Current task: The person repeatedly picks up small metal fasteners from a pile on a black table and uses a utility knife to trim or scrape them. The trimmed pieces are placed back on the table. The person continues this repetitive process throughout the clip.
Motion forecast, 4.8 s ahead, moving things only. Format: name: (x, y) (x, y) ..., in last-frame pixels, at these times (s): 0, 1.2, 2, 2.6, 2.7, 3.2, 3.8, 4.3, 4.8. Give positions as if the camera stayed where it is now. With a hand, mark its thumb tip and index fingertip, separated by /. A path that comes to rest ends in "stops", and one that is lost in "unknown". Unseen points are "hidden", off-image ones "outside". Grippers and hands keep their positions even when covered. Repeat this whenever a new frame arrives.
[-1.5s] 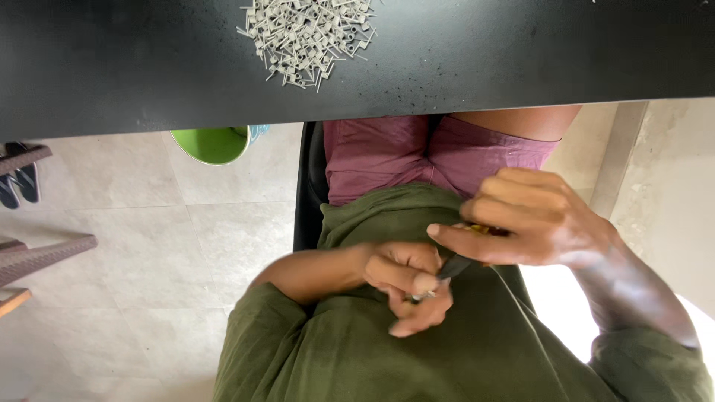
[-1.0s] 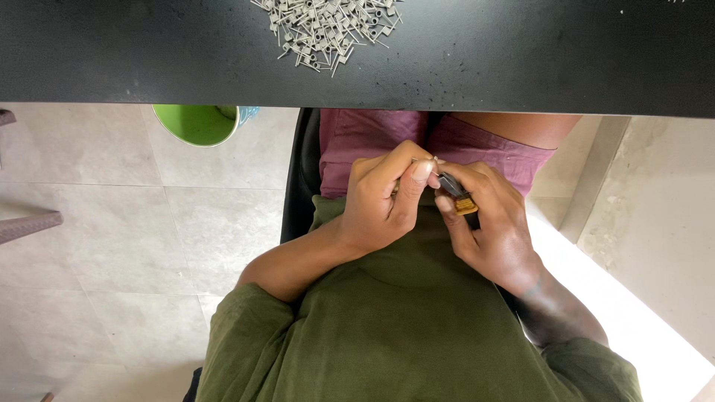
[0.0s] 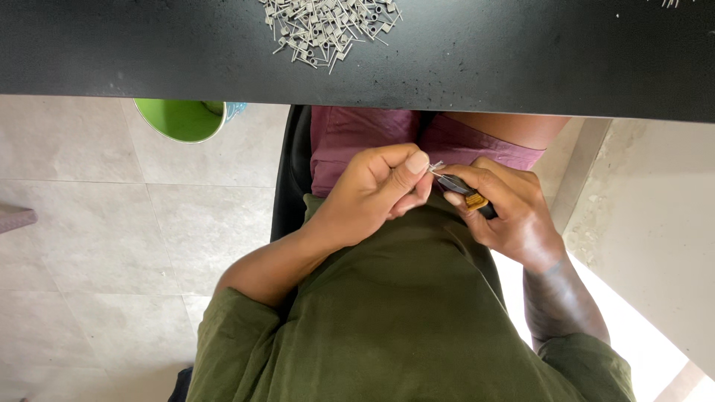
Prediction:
pliers with yellow and black handles: (473, 198) (477, 189) (482, 213) (436, 237) (428, 241) (437, 219) (440, 223) (439, 232) (449, 232)
yellow-handled awl: (420, 176) (416, 172) (414, 202) hidden hidden hidden hidden hidden (373, 229)
small metal spring fastener: (436, 169) (427, 159) (427, 207) (373, 220) (366, 219) (370, 224) (374, 229) (375, 235) (383, 242)
left hand: (423, 155)/(426, 197) (413, 173)/(424, 156) (402, 204)/(402, 192) (355, 213)/(370, 213) (350, 202)/(361, 211) (354, 211)/(359, 219) (372, 218)/(370, 222) (369, 216)/(363, 227) (382, 237)/(373, 232)
right hand: (449, 192)/(441, 172) (475, 169)/(444, 162) (459, 196)/(460, 169) (450, 213)/(409, 180) (446, 217)/(401, 184) (470, 193)/(408, 167) (442, 198)/(402, 172) (436, 194)/(397, 185) (447, 212)/(425, 184)

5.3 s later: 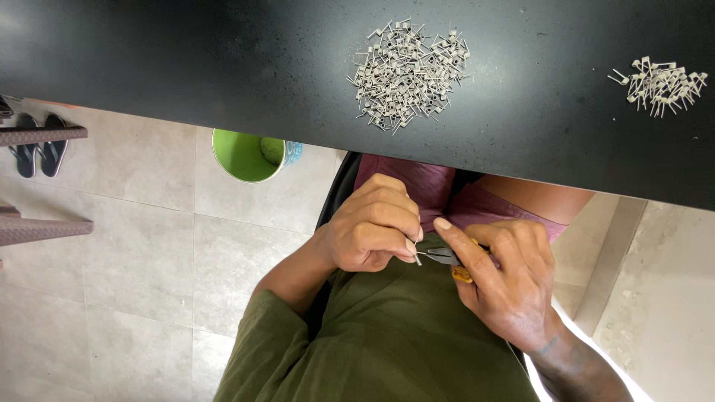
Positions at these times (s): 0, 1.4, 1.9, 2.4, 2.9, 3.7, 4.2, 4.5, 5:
pliers with yellow and black handles: (460, 265) (451, 288) (488, 274) (433, 252) (436, 255) (444, 260) (539, 263) (554, 269) outside
yellow-handled awl: (411, 248) (388, 282) (388, 221) (408, 220) (409, 221) (399, 230) (410, 226) (552, 143) (466, 225)
small metal spring fastener: (418, 255) (393, 300) (420, 213) (422, 223) (422, 226) (418, 233) (444, 242) (556, 143) (590, 110)
left hand: (416, 248)/(412, 247) (397, 288)/(393, 294) (418, 206)/(406, 220) (412, 215)/(402, 222) (408, 219)/(397, 225) (401, 227)/(391, 231) (437, 228)/(423, 237) (559, 129)/(544, 136) (489, 236)/(468, 245)
right hand: (464, 245)/(442, 222) (449, 253)/(429, 257) (460, 275)/(457, 251) (416, 257)/(416, 235) (417, 257)/(421, 241) (424, 260)/(424, 244) (515, 262)/(511, 234) (527, 273)/(522, 237) (683, 228)/(711, 235)

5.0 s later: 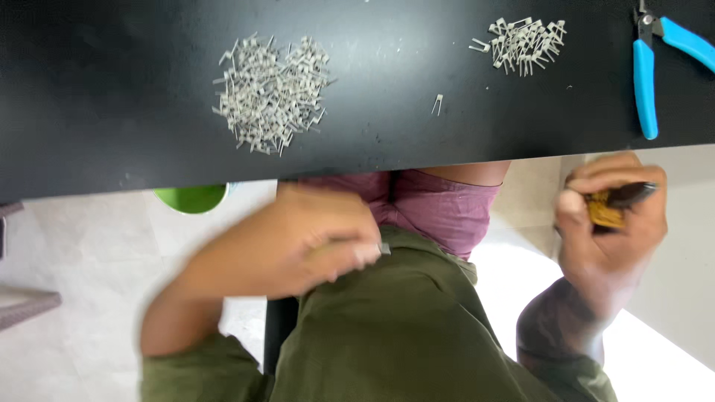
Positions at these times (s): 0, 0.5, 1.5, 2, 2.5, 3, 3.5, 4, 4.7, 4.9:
pliers with yellow and black handles: (609, 207) (475, 101) (319, 141) (399, 170) (448, 225) (418, 225) (383, 235) (385, 235) (398, 236) (396, 233)
yellow-handled awl: (355, 243) (373, 207) (366, 210) (359, 226) (354, 237) (320, 231) (313, 232) (316, 221) (318, 234) (330, 226)
small metal spring fastener: hidden hidden hidden (364, 141) (398, 216) (349, 207) (351, 209) (352, 203) (359, 211) (358, 210)
left hand: (376, 250)/(365, 261) (389, 201)/(389, 209) (385, 205)/(383, 215) (384, 228)/(393, 220) (379, 244)/(394, 200) (345, 225)/(345, 204) (333, 227)/(334, 216) (331, 216)/(332, 204) (328, 223)/(344, 221) (329, 221)/(339, 223)
right hand: (567, 185)/(591, 186) (469, 77)/(457, 61) (326, 103)/(306, 118) (372, 142)/(363, 147) (393, 221)/(408, 215) (398, 233)/(407, 203) (366, 237)/(365, 215) (365, 239)/(367, 216) (377, 236)/(374, 222) (375, 234)/(372, 220)

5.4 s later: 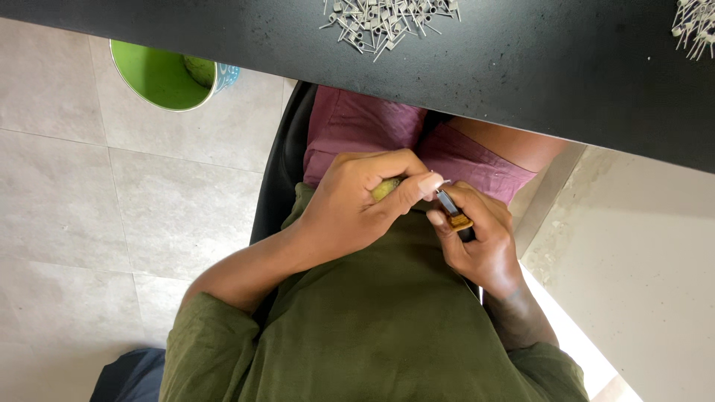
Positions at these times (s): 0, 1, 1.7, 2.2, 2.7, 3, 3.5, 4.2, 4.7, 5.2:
pliers with yellow and black handles: (458, 219) (486, 262) (471, 216) (472, 215) (486, 211) (486, 211) (493, 205) (494, 234) (459, 243) (467, 231)
yellow-handled awl: (390, 188) (424, 300) (418, 194) (419, 193) (428, 199) (420, 204) (434, 194) (449, 216) hidden hidden
small metal spring fastener: (437, 182) (441, 290) (456, 175) (459, 174) (455, 179) (454, 181) (454, 166) (460, 221) (413, 219) (404, 225)
left hand: (434, 179)/(421, 199) (439, 288)/(403, 338) (455, 168)/(456, 189) (460, 168)/(455, 191) (451, 162)/(446, 210) (449, 170)/(437, 218) (437, 174)/(450, 154) (438, 213)/(444, 205) (402, 206)/(414, 214) (398, 207)/(401, 218)
right hand: (431, 210)/(432, 197) (475, 226)/(465, 235) (448, 205)/(455, 177) (450, 202)/(449, 180) (461, 201)/(455, 184) (464, 199)/(455, 186) (472, 188)/(462, 175) (535, 192)/(479, 185) (498, 221)/(450, 189) (493, 197)/(444, 176)

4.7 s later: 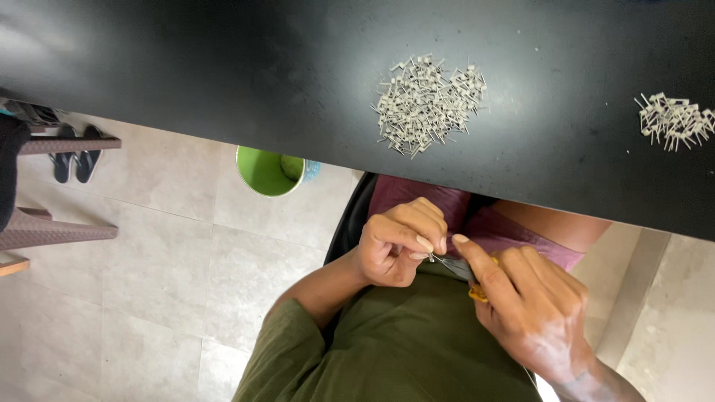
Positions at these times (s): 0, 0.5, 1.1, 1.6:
pliers with yellow and black handles: (473, 281) (473, 267) (473, 268) (487, 280)
right hand: (504, 265)/(462, 238) (491, 241)/(453, 226) (487, 237)/(452, 228) (483, 280)/(472, 232)

